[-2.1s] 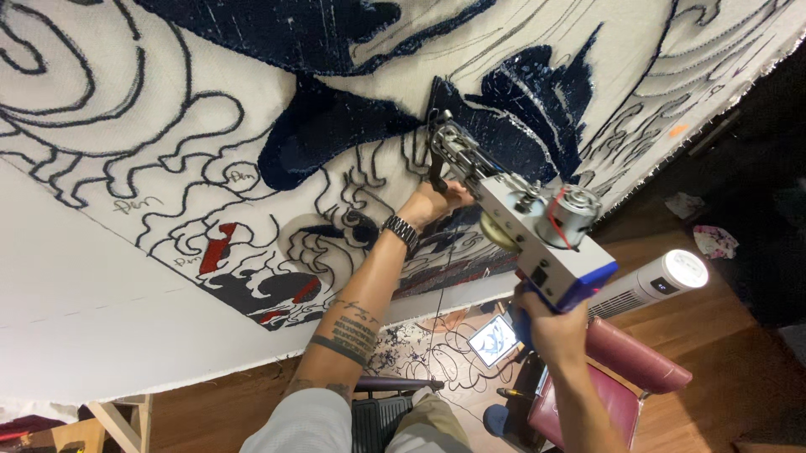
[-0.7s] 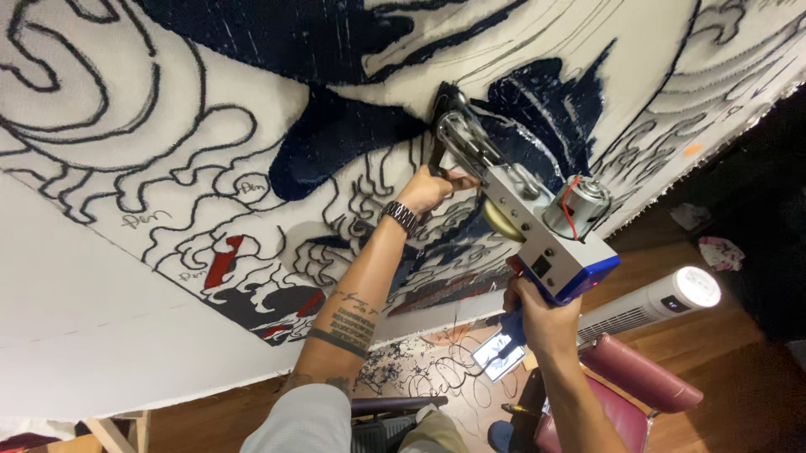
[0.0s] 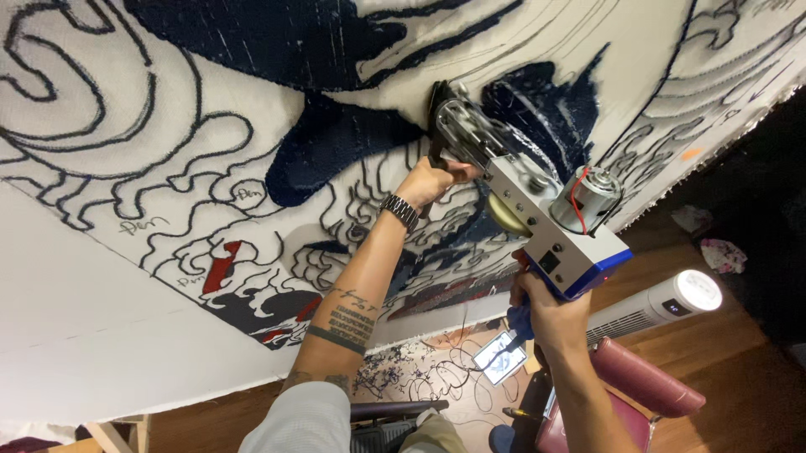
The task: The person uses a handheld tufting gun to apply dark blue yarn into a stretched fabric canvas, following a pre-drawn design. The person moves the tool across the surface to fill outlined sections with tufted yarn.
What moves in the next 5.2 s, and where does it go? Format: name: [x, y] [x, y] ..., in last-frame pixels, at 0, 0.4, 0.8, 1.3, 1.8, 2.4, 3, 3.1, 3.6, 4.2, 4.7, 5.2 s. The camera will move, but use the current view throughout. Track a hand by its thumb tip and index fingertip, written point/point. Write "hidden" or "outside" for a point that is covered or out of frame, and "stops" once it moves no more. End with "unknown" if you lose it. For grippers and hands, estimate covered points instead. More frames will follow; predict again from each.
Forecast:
silver and blue tufting gun: [539, 211] [546, 200] [556, 208] [610, 257] [605, 272] [566, 264] [538, 245] [532, 240] [525, 231] [527, 220] [530, 211] [541, 200]
left hand: [473, 176]/[469, 168] [480, 163]/[472, 159] [484, 176]/[478, 163] [519, 215]/[519, 212] [509, 237]/[509, 233] [490, 243]/[491, 238] [477, 222]/[470, 218] [472, 215]/[469, 208] [464, 199]/[457, 192] [460, 189]/[460, 187] [476, 178]/[468, 179] [473, 169]/[471, 164]
right hand: [521, 279]/[518, 264] [527, 269]/[524, 261] [540, 279]/[539, 293] [597, 343]/[594, 306] [597, 358]/[595, 330] [564, 346]/[570, 326] [531, 318]/[533, 307] [522, 312]/[522, 312] [513, 300]/[513, 303] [516, 287]/[518, 280] [518, 282]/[516, 267] [531, 277]/[536, 255]

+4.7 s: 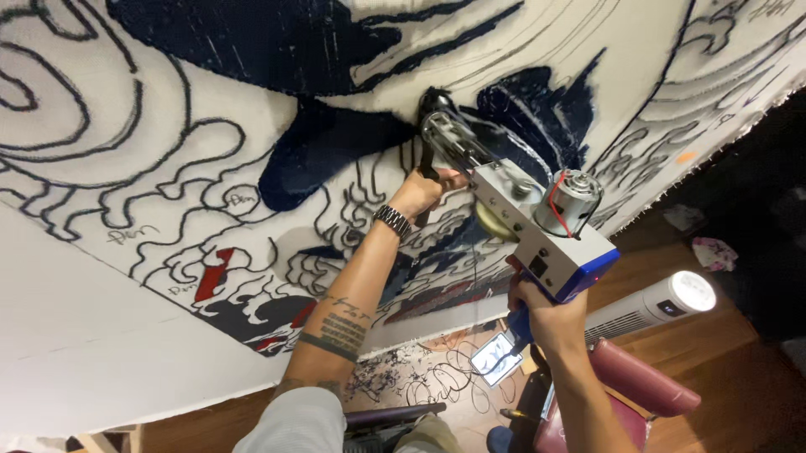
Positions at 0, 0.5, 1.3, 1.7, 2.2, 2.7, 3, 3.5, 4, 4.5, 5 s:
silver and blue tufting gun: [528, 214] [539, 202] [567, 212] [614, 253] [627, 290] [621, 290] [583, 273] [558, 257] [540, 244] [520, 236] [513, 238]
left hand: [473, 180]/[464, 182] [470, 171]/[467, 167] [484, 184]/[485, 170] [513, 212]/[517, 210] [520, 242]/[517, 236] [517, 252]/[516, 246] [499, 250]/[497, 246] [486, 240]/[484, 240] [478, 222]/[470, 222] [466, 199]/[447, 206] [460, 195]/[446, 198]
right hand: [517, 287]/[515, 272] [530, 281]/[535, 258] [548, 288]/[549, 283] [603, 340]/[598, 313] [614, 377]/[604, 336] [611, 380]/[601, 351] [579, 359]/[581, 330] [560, 340]/[559, 313] [533, 321]/[535, 308] [514, 306]/[517, 283] [504, 302]/[501, 305]

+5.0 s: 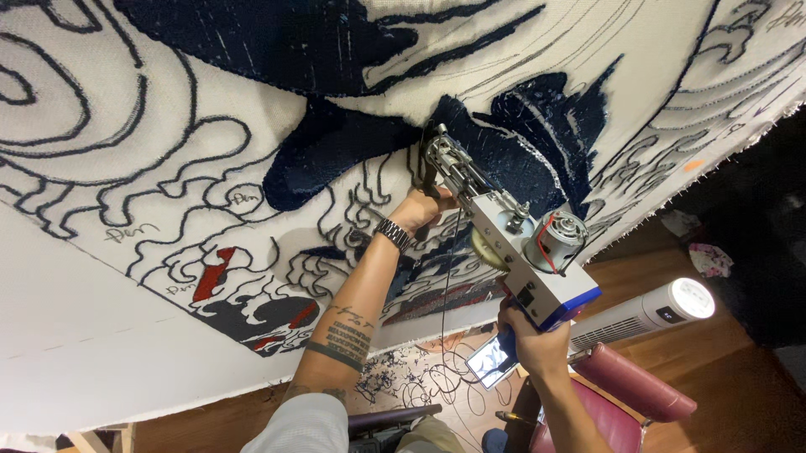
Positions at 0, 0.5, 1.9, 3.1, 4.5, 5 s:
silver and blue tufting gun: [515, 247] [521, 239] [543, 217] [648, 285] [564, 263] [532, 242]
left hand: [462, 201]/[447, 203] [468, 189]/[454, 200] [479, 168]/[472, 167] [548, 236]/[546, 231] [485, 246]/[489, 241] [475, 211]/[468, 207]
right hand: [505, 312]/[503, 315] [511, 304]/[511, 289] [526, 292]/[525, 273] [623, 381]/[617, 349] [557, 351]/[555, 313] [521, 321]/[521, 311]

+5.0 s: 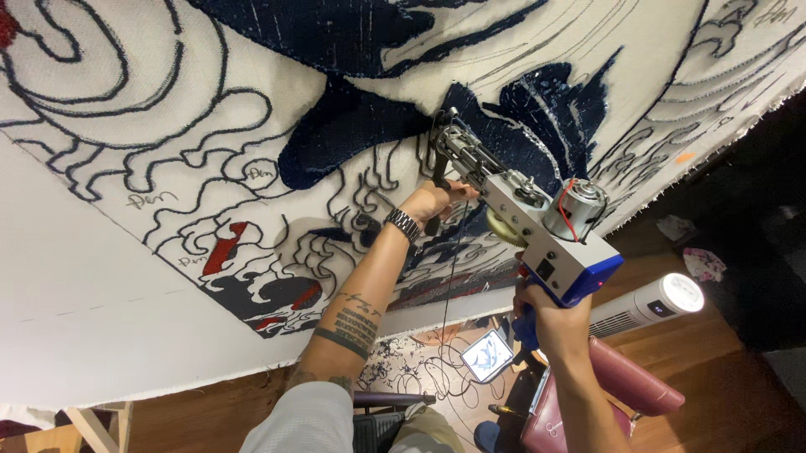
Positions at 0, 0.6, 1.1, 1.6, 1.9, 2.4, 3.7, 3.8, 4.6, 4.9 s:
silver and blue tufting gun: [533, 220] [531, 212] [543, 204] [549, 198] [554, 191] [567, 202] [635, 271] [620, 261] [567, 246] [558, 241]
left hand: [479, 193]/[472, 190] [474, 181]/[466, 183] [471, 176]/[473, 172] [481, 163]/[474, 159] [477, 165]/[478, 155] [494, 166]/[484, 157] [535, 230]/[539, 225] [528, 230]/[530, 224] [496, 225]/[493, 225] [490, 221]/[486, 221]
right hand: [521, 290]/[522, 280] [518, 279]/[517, 261] [527, 277]/[525, 263] [534, 269]/[533, 251] [533, 264]/[532, 250] [548, 274]/[550, 258] [614, 366]/[609, 331] [604, 358]/[599, 326] [560, 325]/[560, 295] [553, 316]/[553, 287]

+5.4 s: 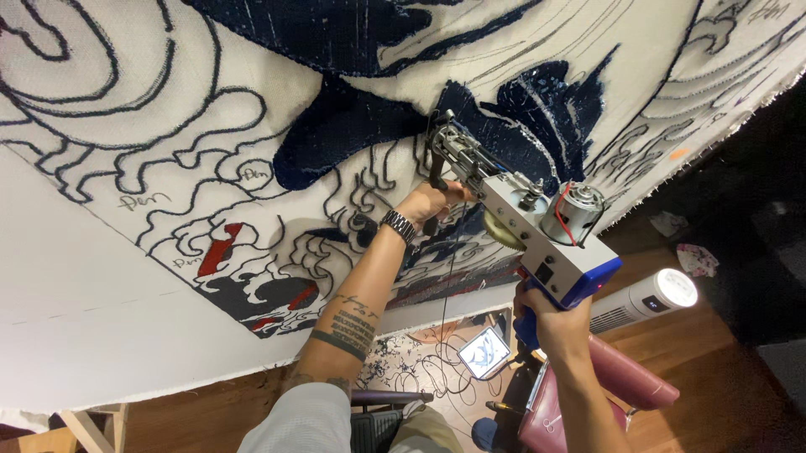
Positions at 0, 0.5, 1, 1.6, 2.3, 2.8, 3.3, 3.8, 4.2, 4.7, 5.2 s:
silver and blue tufting gun: [533, 223] [519, 213] [527, 206] [537, 191] [554, 197] [603, 243] [639, 277] [564, 279] [528, 276] [525, 272] [515, 257]
left hand: [474, 195]/[464, 188] [462, 183]/[455, 184] [467, 175]/[463, 171] [468, 160]/[467, 160] [485, 166]/[477, 156] [514, 206]/[508, 197] [527, 244]/[533, 231] [464, 235]/[454, 238] [437, 227]/[421, 237] [448, 221]/[420, 237] [443, 212]/[417, 223]
right hand: [518, 294]/[522, 287] [506, 278]/[506, 266] [509, 272]/[509, 256] [518, 265]/[520, 246] [529, 269]/[533, 266] [585, 331]/[585, 303] [615, 376]/[626, 343] [536, 361]/[542, 348] [507, 349]/[509, 365] [508, 344]/[509, 355] [500, 326]/[500, 333]

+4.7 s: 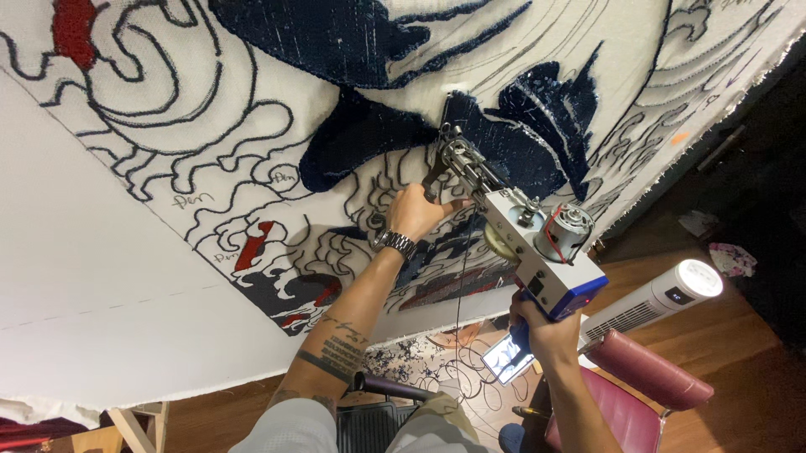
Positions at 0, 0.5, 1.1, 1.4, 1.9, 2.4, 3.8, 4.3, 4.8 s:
silver and blue tufting gun: [526, 239] [518, 228] [500, 206] [509, 204] [505, 210] [506, 214] [510, 188] [517, 178] [540, 182]
left hand: [456, 199]/[431, 215] [453, 194]/[429, 206] [444, 181]/[419, 187] [445, 177]/[423, 184] [421, 167]/[412, 180] [422, 165]/[408, 176] [420, 139]/[407, 154] [424, 128]/[409, 141] [476, 169]/[479, 153]
right hand: [513, 304]/[514, 313] [505, 289]/[505, 293] [502, 267]/[508, 266] [499, 269]/[504, 271] [489, 261]/[495, 276] [483, 269]/[487, 281] [490, 250]/[491, 268] [492, 244]/[495, 259] [522, 239]/[524, 237]

